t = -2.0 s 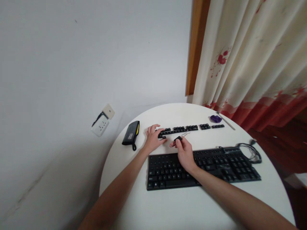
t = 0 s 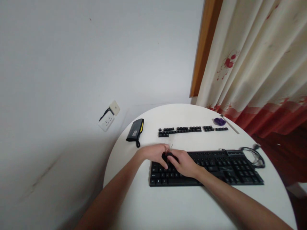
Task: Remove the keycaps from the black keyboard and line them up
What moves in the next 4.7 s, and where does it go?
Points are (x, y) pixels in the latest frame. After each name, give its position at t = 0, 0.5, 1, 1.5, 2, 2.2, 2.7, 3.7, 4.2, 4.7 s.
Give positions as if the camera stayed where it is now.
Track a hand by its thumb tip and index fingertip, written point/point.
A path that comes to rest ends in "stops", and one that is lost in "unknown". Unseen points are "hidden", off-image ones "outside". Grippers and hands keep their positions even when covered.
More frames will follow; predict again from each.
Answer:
black wire keycap puller: (169, 155) (174, 146) (185, 138) (185, 138) (185, 138) (185, 138) (184, 138) (184, 139) (182, 139) (173, 156)
black keycap: hidden hidden (177, 146) (178, 146) (171, 139) (171, 139) (170, 136) stops
left hand: (168, 171)/(167, 160) (170, 161)/(171, 159) (177, 148)/(181, 146) (178, 148)/(179, 145) (172, 141)/(172, 138) (171, 141)/(172, 133) (171, 139)/(168, 128) (170, 137)/(163, 124) (166, 140)/(167, 140) (171, 170)/(172, 162)
right hand: (169, 157)/(167, 160) (173, 147)/(173, 154) (183, 139)/(181, 143) (183, 139)/(181, 145) (184, 138)/(180, 143) (183, 138)/(180, 144) (183, 138)/(180, 143) (182, 138)/(179, 145) (180, 140)/(180, 143) (174, 158)/(171, 161)

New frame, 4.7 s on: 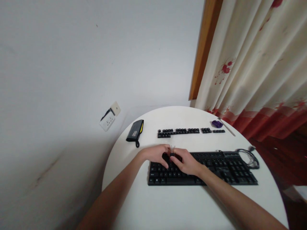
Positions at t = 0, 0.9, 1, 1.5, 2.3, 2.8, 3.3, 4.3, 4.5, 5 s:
black wire keycap puller: (172, 155) (173, 153) (173, 152) (184, 140) (184, 138) stops
black keycap: hidden hidden hidden (175, 147) (177, 145) (178, 147) (173, 136) stops
left hand: (169, 170)/(170, 161) (173, 168)/(172, 163) (172, 168)/(172, 163) (176, 150)/(178, 149) (176, 148)/(178, 145) (177, 149)/(180, 147) (174, 139)/(174, 138) (173, 138)/(172, 125) stops
right hand: (172, 157)/(170, 161) (172, 155)/(169, 158) (172, 154)/(170, 158) (182, 140)/(180, 145) (182, 139)/(180, 142) (183, 139)/(182, 144) stops

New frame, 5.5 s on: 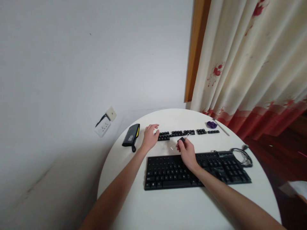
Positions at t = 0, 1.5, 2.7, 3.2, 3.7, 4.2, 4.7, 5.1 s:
black wire keycap puller: (182, 140) (173, 156) (180, 148) (180, 148) (184, 144) stops
black keycap: hidden hidden (175, 157) (175, 158) (172, 141) (173, 143) (171, 138) (171, 137)
left hand: (158, 131)/(160, 126) (174, 169)/(171, 166) (174, 159)/(177, 156) (175, 159)/(177, 157) (173, 144)/(173, 142) (175, 143)/(174, 136) (172, 141)/(172, 130) (172, 140)/(171, 129)
right hand: (180, 140)/(178, 145) (172, 158)/(173, 164) (178, 150)/(177, 154) (178, 150)/(179, 155) (182, 145)/(180, 151) stops

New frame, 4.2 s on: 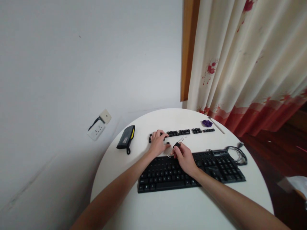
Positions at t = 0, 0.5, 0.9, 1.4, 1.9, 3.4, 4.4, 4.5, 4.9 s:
black wire keycap puller: (177, 145) (177, 146) (177, 146) (179, 144) (178, 146) (176, 150) (170, 157) (170, 157) (173, 151)
left hand: (169, 144)/(168, 136) (168, 141)/(167, 131) (167, 140)/(166, 130) (164, 151)/(168, 152) (170, 157)/(172, 160) (165, 152)/(169, 153) (173, 172)/(168, 167) (172, 171)/(168, 167) (172, 167)/(170, 164)
right hand: (175, 146)/(173, 151) (175, 146)/(173, 152) (175, 147)/(173, 152) (177, 146)/(177, 151) (176, 147)/(177, 152) (174, 151)/(176, 157) (169, 161)/(167, 164) (169, 160)/(168, 165) (172, 153)/(173, 160)

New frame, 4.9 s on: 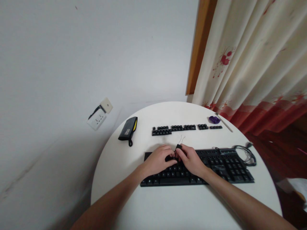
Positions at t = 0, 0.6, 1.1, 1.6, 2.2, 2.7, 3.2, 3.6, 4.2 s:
black wire keycap puller: (179, 147) (182, 144) (181, 144) (185, 141) (184, 142) (184, 142) (184, 142) (184, 142) (184, 145)
black keycap: (176, 158) (177, 153) (177, 155) (170, 146) (175, 136) (173, 133) stops
left hand: (177, 162)/(175, 160) (176, 156)/(179, 153) (179, 158)/(180, 154) (171, 147)/(171, 145) (177, 138)/(176, 136) (176, 135)/(175, 126) (174, 133)/(173, 125) (172, 132)/(171, 125) (173, 150)/(176, 153)
right hand: (177, 149)/(178, 156) (180, 146)/(180, 152) (179, 147)/(180, 153) (182, 142)/(180, 150) (182, 143)/(181, 150) (182, 143)/(180, 150) (182, 143)/(181, 151) (183, 142)/(181, 150) (183, 146)/(184, 152)

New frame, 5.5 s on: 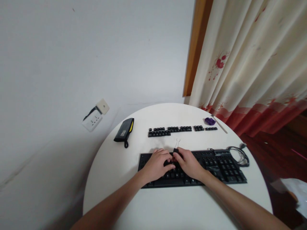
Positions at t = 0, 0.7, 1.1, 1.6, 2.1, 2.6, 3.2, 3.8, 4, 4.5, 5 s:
black wire keycap puller: (176, 151) (180, 149) (180, 150) (181, 148) (183, 148) (182, 150) (181, 150) (181, 151) (181, 152) (180, 152) (184, 148)
black keycap: (172, 162) (174, 158) (176, 161) (175, 159) (172, 140) (174, 137) (172, 134) stops
left hand: (175, 168)/(171, 165) (174, 161)/(177, 158) (175, 162)/(177, 160) (175, 161)/(176, 157) (173, 142)/(172, 140) (175, 140)/(174, 133) (172, 136)/(172, 128) (169, 137)/(168, 127) (169, 136)/(168, 127) (173, 136)/(171, 126) (172, 142)/(174, 141)
right hand: (174, 154)/(174, 159) (179, 150)/(177, 156) (178, 152)/(179, 158) (179, 150)/(179, 157) (181, 150)/(179, 156) (181, 151)/(179, 157) (180, 152)/(179, 159) (180, 154)/(178, 160) (179, 153)/(178, 160) (179, 154)/(178, 160) (183, 149)/(184, 154)

